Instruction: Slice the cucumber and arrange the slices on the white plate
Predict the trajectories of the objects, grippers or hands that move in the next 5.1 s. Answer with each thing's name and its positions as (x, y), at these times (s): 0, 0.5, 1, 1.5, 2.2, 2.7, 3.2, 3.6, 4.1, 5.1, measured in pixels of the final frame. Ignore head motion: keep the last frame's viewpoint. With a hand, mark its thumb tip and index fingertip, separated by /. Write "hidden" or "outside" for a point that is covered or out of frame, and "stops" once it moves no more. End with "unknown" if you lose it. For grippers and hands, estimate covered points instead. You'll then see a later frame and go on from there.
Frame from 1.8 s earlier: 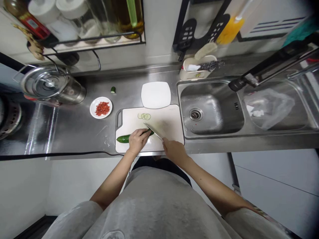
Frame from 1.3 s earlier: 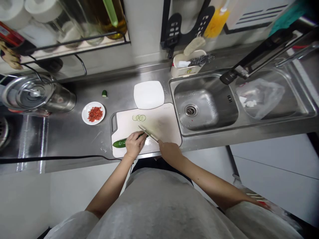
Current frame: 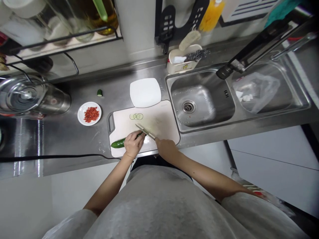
kitchen knife with black handle: (150, 135) (149, 134) (150, 134) (151, 134) (160, 132) (168, 135) (172, 139) (173, 137) (175, 132) (152, 133)
thin cucumber slice: hidden hidden hidden hidden hidden (156, 129) (156, 127) (144, 117) stops
left hand: (143, 137)/(145, 134) (143, 137)/(145, 134) (144, 138)/(146, 133) (144, 137)/(146, 133) (142, 135)/(143, 132) (142, 127)/(142, 122) (153, 125)/(155, 126) (140, 116)/(142, 115) (139, 118)/(139, 119) (143, 136)/(145, 133)
right hand: (158, 146)/(158, 143) (158, 145)/(158, 142) (159, 143)/(158, 142) (161, 143)/(159, 142) (168, 139)/(167, 136) (173, 143)/(171, 133) (177, 142)/(173, 134) (180, 141)/(177, 134) (179, 138)/(179, 135) (159, 142)/(159, 140)

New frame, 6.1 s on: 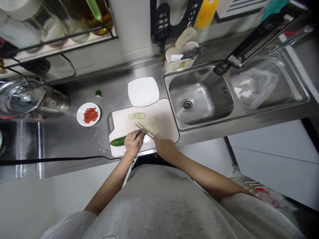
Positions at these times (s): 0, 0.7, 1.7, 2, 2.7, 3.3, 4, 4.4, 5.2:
kitchen knife with black handle: (149, 134) (148, 133) (150, 132) (157, 130) (171, 129) (174, 130) (169, 127) (168, 129) (166, 131)
thin cucumber slice: hidden hidden hidden hidden (156, 126) (146, 116) stops
left hand: (143, 136)/(144, 133) (143, 137)/(144, 134) (143, 136)/(145, 133) (141, 133)/(143, 130) (154, 124)/(154, 122) (143, 115)/(144, 116) (140, 135)/(140, 126) (143, 137)/(143, 128) (143, 135)/(146, 132)
right hand: (157, 145)/(156, 142) (157, 143)/(155, 141) (156, 139)/(154, 138) (161, 135)/(161, 132) (175, 134)/(171, 125) (182, 136)/(180, 128) (174, 132)/(172, 129) (172, 134)/(171, 133) (172, 136)/(173, 137)

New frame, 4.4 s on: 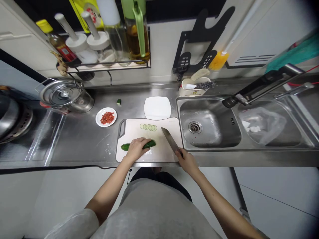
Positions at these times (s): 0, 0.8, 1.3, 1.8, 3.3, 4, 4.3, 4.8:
kitchen knife with black handle: (174, 145) (172, 147) (165, 147) (164, 149) (159, 152) stops
long green cucumber: (138, 145) (139, 146) (139, 149) (138, 150) (136, 151) stops
left hand: (149, 148)/(151, 139) (150, 146)/(153, 143) (151, 150)/(154, 146) (151, 151)/(154, 146) (151, 153)/(154, 149) stops
right hand: (177, 151)/(176, 150) (177, 153)/(178, 154) (171, 155)/(170, 151) (170, 156)/(170, 154) (166, 164)/(165, 162) (164, 162)/(164, 160) stops

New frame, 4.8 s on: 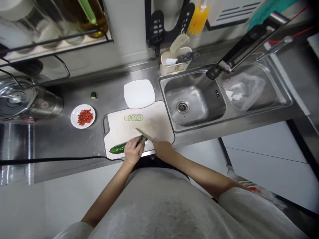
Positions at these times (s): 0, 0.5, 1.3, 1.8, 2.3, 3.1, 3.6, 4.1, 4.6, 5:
kitchen knife with black handle: (149, 138) (149, 138) (165, 130) (167, 132) (173, 134) (165, 133) (160, 135) (153, 138) (151, 141) (151, 141)
thin cucumber slice: hidden hidden (154, 125) (155, 128) (145, 119) stops
left hand: (143, 144)/(146, 139) (143, 144)/(145, 139) (135, 132)/(137, 127) (154, 128)/(155, 126) (141, 118)/(144, 118) (141, 136)/(142, 132) (142, 140)/(142, 133) (142, 141)/(143, 136) stops
right hand: (155, 148)/(156, 145) (153, 150)/(154, 144) (170, 134)/(169, 125) (171, 136)/(169, 126) (178, 138)/(176, 130) (167, 135)/(167, 138) (162, 139)/(162, 136) (160, 145)/(161, 144) (158, 148)/(160, 147) (158, 149)/(159, 148)

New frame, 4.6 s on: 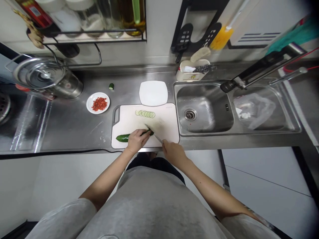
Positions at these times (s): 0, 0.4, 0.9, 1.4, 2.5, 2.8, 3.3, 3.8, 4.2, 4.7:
kitchen knife with black handle: (158, 137) (157, 137) (157, 137) (157, 136) (155, 135) (156, 135) (157, 135) (157, 135) (167, 128) (169, 131)
left hand: (148, 136)/(151, 131) (148, 136)/(151, 132) (149, 137)/(150, 134) (149, 137)/(150, 134) (149, 138)/(150, 135) (149, 138)/(150, 135) (149, 137)/(151, 134) (149, 136)/(152, 132) (147, 129)/(148, 126) (145, 121)/(146, 121)
right hand: (164, 145)/(165, 145) (163, 146)/(164, 146) (162, 149)/(163, 147) (163, 148)/(163, 147) (160, 146)/(161, 144) (162, 145)/(161, 144) (162, 145)/(161, 143) (162, 143)/(162, 143) (172, 135)/(172, 129) (174, 137)/(174, 129)

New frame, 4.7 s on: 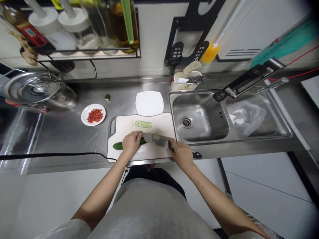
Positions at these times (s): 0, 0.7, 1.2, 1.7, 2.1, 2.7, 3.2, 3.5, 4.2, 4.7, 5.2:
kitchen knife with black handle: (166, 142) (168, 144) (173, 143) (163, 141) (155, 145) (155, 149) (153, 149) (153, 149) (154, 148) (152, 147) (152, 146)
thin cucumber slice: (156, 137) (153, 129) (152, 126) stops
left hand: (141, 133)/(142, 132) (152, 128)/(153, 129) (148, 122)/(149, 123) (145, 141)/(146, 140) (145, 145)/(147, 142) (146, 147)/(148, 144) (146, 148)/(147, 146) stops
right hand: (171, 148)/(171, 140) (174, 149)/(173, 141) (178, 149)/(177, 142) (166, 147)/(167, 147) (160, 152)/(161, 152) (161, 156)/(161, 155) (160, 159)/(161, 156) (160, 160)/(160, 158) (160, 160)/(160, 159) (159, 159)/(159, 157) (160, 158)/(159, 156)

